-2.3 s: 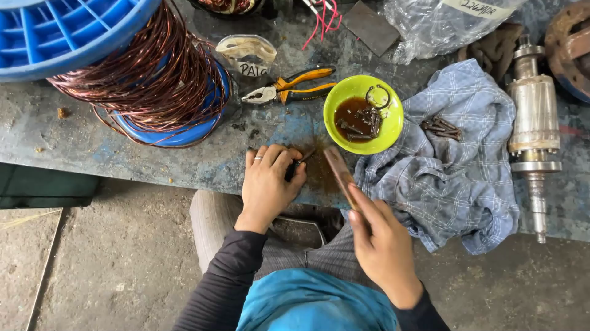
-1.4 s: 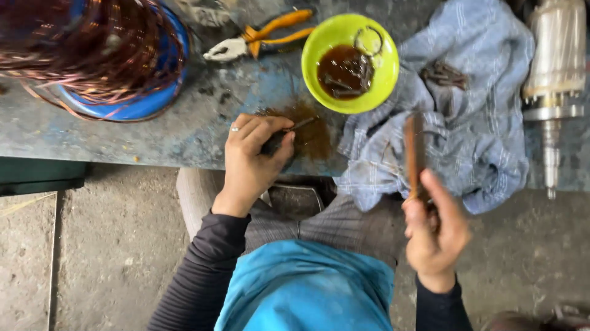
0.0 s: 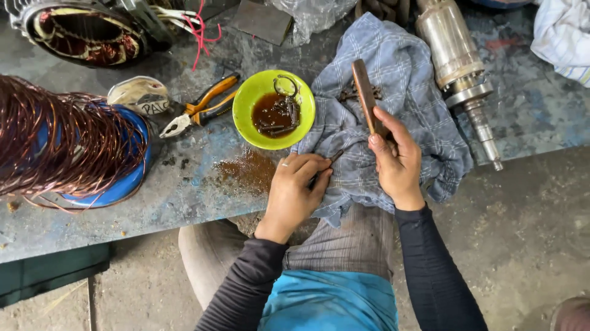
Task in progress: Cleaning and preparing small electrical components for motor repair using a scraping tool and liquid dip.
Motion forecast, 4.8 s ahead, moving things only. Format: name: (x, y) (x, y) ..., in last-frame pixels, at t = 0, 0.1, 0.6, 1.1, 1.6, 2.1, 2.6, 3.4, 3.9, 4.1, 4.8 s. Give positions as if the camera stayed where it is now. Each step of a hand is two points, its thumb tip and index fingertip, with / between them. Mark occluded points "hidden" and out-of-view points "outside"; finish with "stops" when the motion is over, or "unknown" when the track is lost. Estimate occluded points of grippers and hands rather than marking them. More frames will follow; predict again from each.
wooden-handled wire brush: (369, 106) (369, 105) (284, 168) (251, 194) (244, 189) (243, 184) (240, 179) (258, 191) (252, 188) (252, 191) (254, 193)
long dark bolt: (331, 160) (316, 167) (232, 186) (225, 189) (220, 187) (223, 189) (229, 188) stops
left hand: (330, 171)/(329, 167) (315, 175)/(314, 171) (233, 193)/(229, 185) (226, 188)/(227, 194) (223, 187)/(222, 195) (224, 187)/(224, 195) (229, 186)/(226, 195) (234, 188)/(231, 191) stops
right hand: (372, 136)/(376, 112) (373, 136)/(378, 112) (299, 203)/(297, 174) (267, 223)/(258, 202) (260, 219)/(251, 196) (259, 209)/(246, 188) (255, 206)/(243, 184) (270, 217)/(258, 198) (263, 214)/(255, 192) (264, 219)/(257, 195) (267, 222)/(261, 198)

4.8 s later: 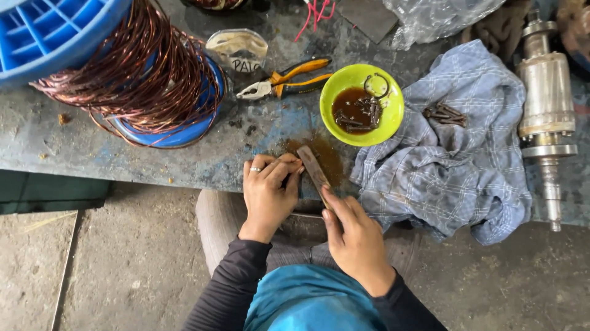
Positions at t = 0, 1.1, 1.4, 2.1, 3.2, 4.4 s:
wooden-handled wire brush: (321, 182) (356, 188) (325, 179) (325, 186) (353, 194) (332, 185)
left hand: (298, 167)/(294, 172) (304, 169)/(300, 170) (307, 169)/(302, 173) (302, 168)/(300, 173) (306, 171)/(304, 174) (308, 170)/(305, 177)
right hand: (327, 214)/(325, 189) (358, 224)/(364, 198) (331, 213)/(331, 188) (330, 219)/(330, 197) (358, 232)/(361, 206) (340, 214)/(337, 191)

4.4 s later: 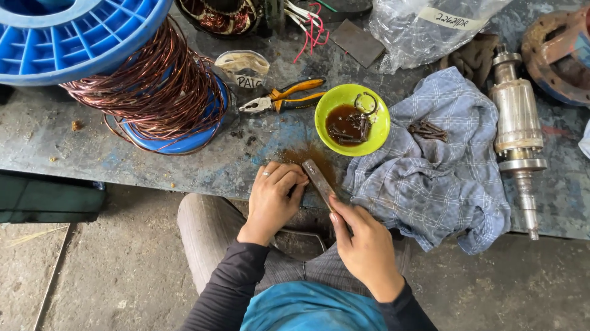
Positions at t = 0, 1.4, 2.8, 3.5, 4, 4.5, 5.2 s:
wooden-handled wire brush: (326, 191) (326, 194) (346, 210) (327, 195) (319, 184) (315, 175) (319, 182)
right hand: (333, 219)/(331, 197) (336, 225)/(333, 204) (354, 241)/(353, 218) (333, 224)/(331, 205) (324, 213)/(323, 194) (320, 202)/(318, 184) (323, 211)/(323, 193)

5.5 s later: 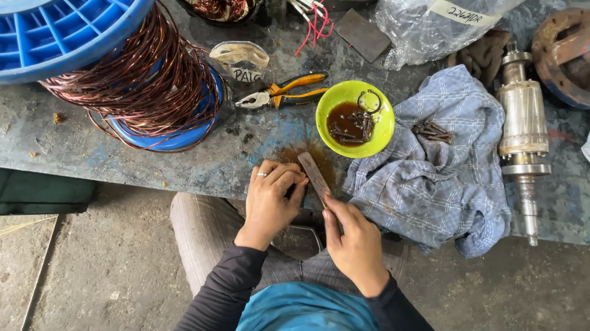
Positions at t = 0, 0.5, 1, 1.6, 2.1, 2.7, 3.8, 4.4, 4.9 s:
right hand: (326, 215)/(325, 197) (332, 220)/(331, 199) (330, 225)/(328, 204) (324, 215)/(323, 195) (331, 217)/(330, 196) (319, 205)/(318, 184) (332, 216)/(331, 195) (330, 221)/(330, 200) (329, 220)/(328, 200)

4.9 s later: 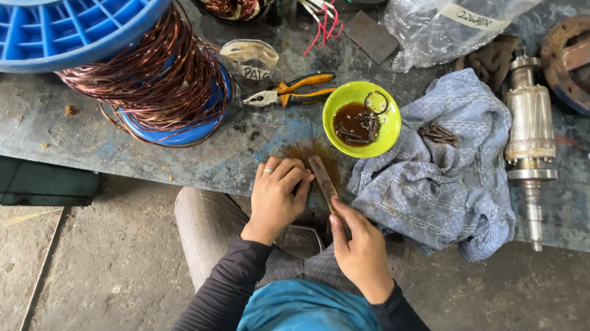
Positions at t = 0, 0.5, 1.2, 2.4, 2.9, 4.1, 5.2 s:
wooden-handled wire brush: (328, 189) (325, 191) (327, 177) (327, 166) (329, 169) (321, 167) (323, 174)
left hand: (310, 173)/(301, 181) (306, 173)/(300, 177) (307, 170)/(303, 168) (309, 170)/(306, 167) (309, 168)/(306, 166) (306, 166)/(304, 163) (306, 167)/(301, 168)
right hand: (333, 220)/(332, 200) (327, 222)/(327, 203) (332, 202)/(331, 184) (326, 187)/(323, 172) (326, 190)/(326, 176) (323, 189)/(322, 173) (327, 199)/(325, 183)

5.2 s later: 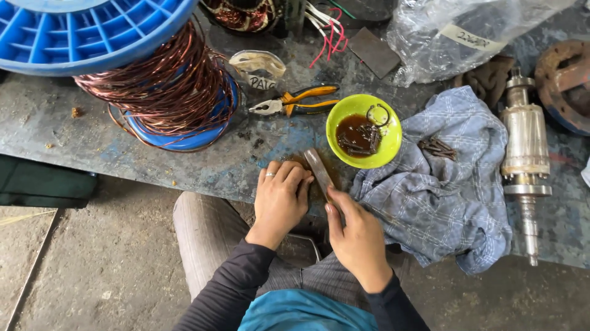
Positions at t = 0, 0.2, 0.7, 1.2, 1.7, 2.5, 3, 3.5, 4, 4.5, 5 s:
wooden-handled wire brush: (325, 183) (326, 179) (353, 207) (336, 191) (325, 179) (331, 189) (335, 192) (341, 199) (339, 198) (333, 184) (328, 179)
left hand: (309, 176)/(304, 177) (309, 175)/(304, 176) (314, 181)/(309, 174) (315, 182)/(312, 182) (311, 181)/(307, 184) (314, 182)/(306, 185) (316, 182)/(309, 185) (316, 182)/(309, 185) (315, 181)/(308, 186) (318, 184)/(311, 186) (317, 184)/(313, 186)
right hand: (328, 208)/(327, 192) (327, 205)/(326, 187) (359, 243)/(360, 220) (339, 217)/(338, 196) (326, 207)/(324, 188) (333, 217)/(333, 197) (338, 219)/(336, 197) (344, 227)/(343, 206) (343, 229)/(342, 206) (335, 203)/(329, 192) (331, 197)/(326, 186)

